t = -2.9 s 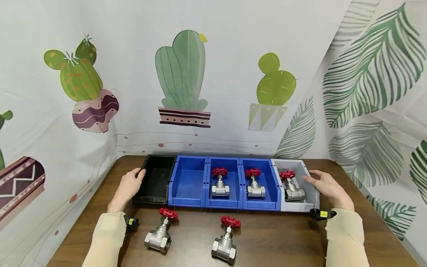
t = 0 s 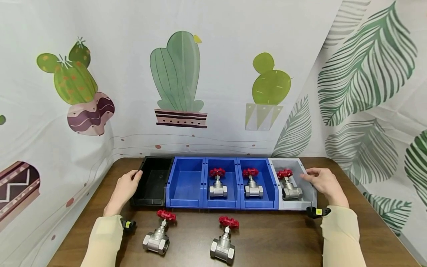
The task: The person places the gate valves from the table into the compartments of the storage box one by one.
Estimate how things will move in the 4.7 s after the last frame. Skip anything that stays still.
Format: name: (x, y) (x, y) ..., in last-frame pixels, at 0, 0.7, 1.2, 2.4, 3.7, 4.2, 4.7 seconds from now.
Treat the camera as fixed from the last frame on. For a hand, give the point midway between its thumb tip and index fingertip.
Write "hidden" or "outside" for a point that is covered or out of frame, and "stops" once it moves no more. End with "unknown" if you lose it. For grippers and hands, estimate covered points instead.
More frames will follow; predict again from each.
left hand: (141, 170) (133, 167) (145, 170) (204, 199) (230, 223) (233, 228) (233, 231)

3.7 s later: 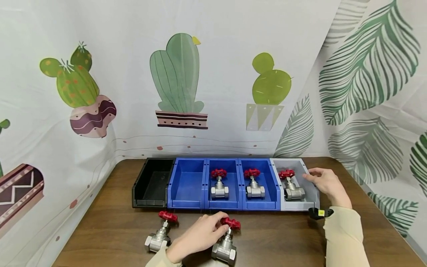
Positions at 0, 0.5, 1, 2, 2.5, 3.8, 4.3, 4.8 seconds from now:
metal gate valve with red handwheel: (226, 243) (227, 243) (226, 243) (226, 243) (216, 226) (191, 179) (191, 181) (193, 184)
left hand: (231, 224) (234, 229) (234, 232) (234, 233) (224, 215) (195, 170) (195, 173) (197, 175)

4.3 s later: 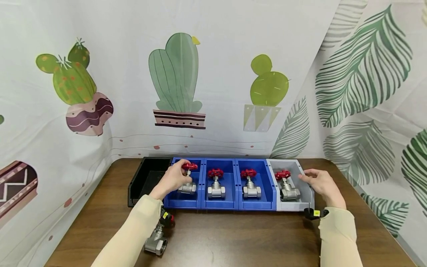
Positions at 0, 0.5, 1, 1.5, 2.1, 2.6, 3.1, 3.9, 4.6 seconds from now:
left hand: (192, 172) (194, 175) (193, 174) (190, 175) (191, 173) (190, 174) (181, 188) (163, 207) (165, 215)

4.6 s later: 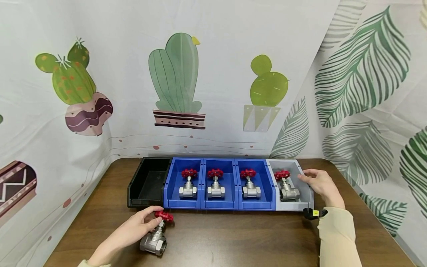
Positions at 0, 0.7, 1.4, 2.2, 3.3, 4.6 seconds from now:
metal gate valve with red handwheel: (157, 235) (157, 236) (157, 236) (150, 214) (149, 183) (152, 184)
left hand: (164, 216) (167, 220) (167, 222) (157, 200) (155, 173) (157, 173)

